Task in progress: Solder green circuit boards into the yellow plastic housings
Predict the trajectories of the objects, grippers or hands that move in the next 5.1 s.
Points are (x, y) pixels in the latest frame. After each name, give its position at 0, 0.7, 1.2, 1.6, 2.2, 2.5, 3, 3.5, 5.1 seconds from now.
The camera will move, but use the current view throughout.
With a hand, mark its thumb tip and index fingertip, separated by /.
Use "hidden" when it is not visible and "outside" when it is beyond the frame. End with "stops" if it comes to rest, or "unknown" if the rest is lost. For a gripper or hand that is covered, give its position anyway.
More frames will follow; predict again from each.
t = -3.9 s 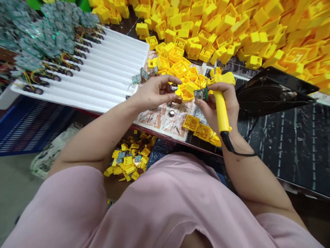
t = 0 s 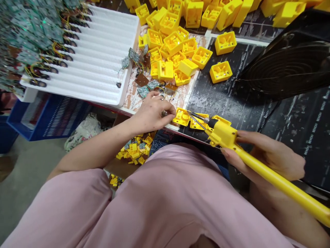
yellow soldering iron: (245, 156) (231, 156) (263, 145) (216, 121) (243, 125) (288, 145) (260, 150) (235, 150) (243, 155)
yellow plastic housing: (199, 121) (199, 121) (199, 121) (200, 122) (192, 109) stops
left hand: (172, 115)/(172, 118) (174, 116)/(171, 119) (174, 116)/(171, 119) (178, 94)/(183, 90) (177, 104)/(180, 105) (180, 104)/(181, 106) (180, 104)/(181, 106) (184, 101)/(183, 102) (182, 106)/(179, 107)
right hand: (221, 146)/(232, 132) (210, 150)/(222, 152) (228, 140)/(241, 116) (201, 131)/(204, 115) (210, 122)/(218, 106) (249, 147)/(294, 103) (232, 140)/(259, 125) (213, 136)/(226, 139) (220, 139)/(228, 147)

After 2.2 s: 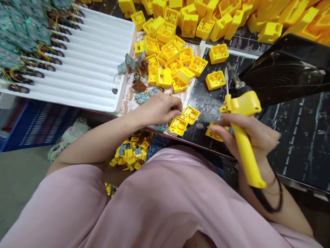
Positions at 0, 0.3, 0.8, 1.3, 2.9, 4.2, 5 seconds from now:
yellow soldering iron: (241, 132) (281, 151) (256, 155) (234, 155) (243, 160) (250, 151) (247, 155)
left hand: (177, 110)/(179, 111) (179, 111)/(179, 112) (179, 110)/(180, 112) (183, 107)/(181, 108) (181, 112)/(178, 113) (181, 109)/(180, 109) (183, 108)/(181, 109)
right hand: (210, 128)/(218, 114) (248, 153)/(283, 113) (230, 145)/(254, 131) (213, 142)/(225, 145) (221, 145)/(229, 153) (229, 139)/(245, 123) (222, 139)/(232, 144)

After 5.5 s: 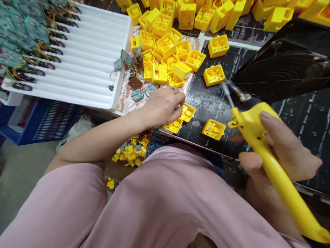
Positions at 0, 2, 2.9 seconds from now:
yellow soldering iron: (266, 153) hidden (226, 151)
green circuit board with wires: (150, 90) (172, 99) hidden

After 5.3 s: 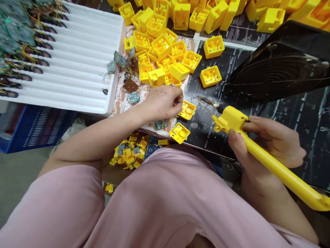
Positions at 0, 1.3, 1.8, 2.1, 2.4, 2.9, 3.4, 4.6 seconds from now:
yellow soldering iron: (249, 145) hidden (209, 70) (216, 112) (225, 117) (215, 127) (198, 122) (266, 170)
yellow plastic housing: (187, 110) (144, 151) hidden hidden hidden hidden hidden hidden
yellow plastic housing: (210, 76) (210, 76) (204, 77) (202, 115) (205, 116) (201, 129) (184, 122) (194, 129)
yellow plastic housing: (179, 71) (179, 71) (182, 94) (184, 107) (181, 117) (182, 118) hidden (179, 123)
green circuit board with wires: (133, 99) (133, 99) (133, 99) (133, 99) (133, 99) (133, 99) hidden (159, 122)
left hand: (177, 104)/(177, 104) (143, 153)/(153, 145) (186, 79)/(183, 62) (185, 109)/(186, 98) (184, 127)/(190, 101) (191, 125)/(181, 103) (140, 89)/(139, 90) (169, 120)/(170, 122)

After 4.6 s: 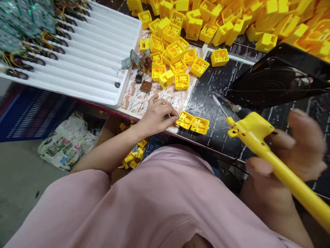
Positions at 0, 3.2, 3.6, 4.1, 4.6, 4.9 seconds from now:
yellow soldering iron: (268, 156) hidden (230, 119) (205, 109) (247, 140) (266, 137)
yellow plastic housing: (200, 125) (200, 125) (208, 119) (187, 112) stops
left hand: (177, 117)/(176, 119) (177, 119)/(174, 121) (164, 95)/(164, 94) (151, 101)/(151, 102) (166, 100)/(168, 102) (177, 106)/(177, 107)

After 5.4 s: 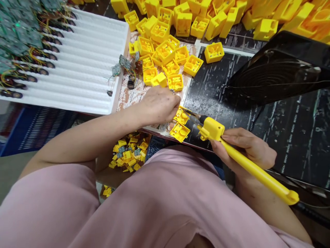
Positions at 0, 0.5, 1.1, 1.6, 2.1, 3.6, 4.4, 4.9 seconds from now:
yellow soldering iron: (229, 150) (245, 150) (236, 149) (236, 149) (225, 151) (238, 153) (245, 151) (258, 145)
left hand: (173, 106)/(170, 109) (172, 108)/(169, 109) (174, 107)/(171, 110) (175, 108)/(172, 109) (174, 107)/(170, 111) (171, 111)/(171, 113) (171, 113)/(167, 114) (168, 106)/(167, 108)
right hand: (211, 139)/(219, 139) (219, 137)/(225, 137) (217, 138)/(230, 122) (214, 138)/(232, 124) (207, 140)/(218, 132) (217, 143)/(229, 134) (227, 144)/(233, 143) (231, 135)/(257, 117)

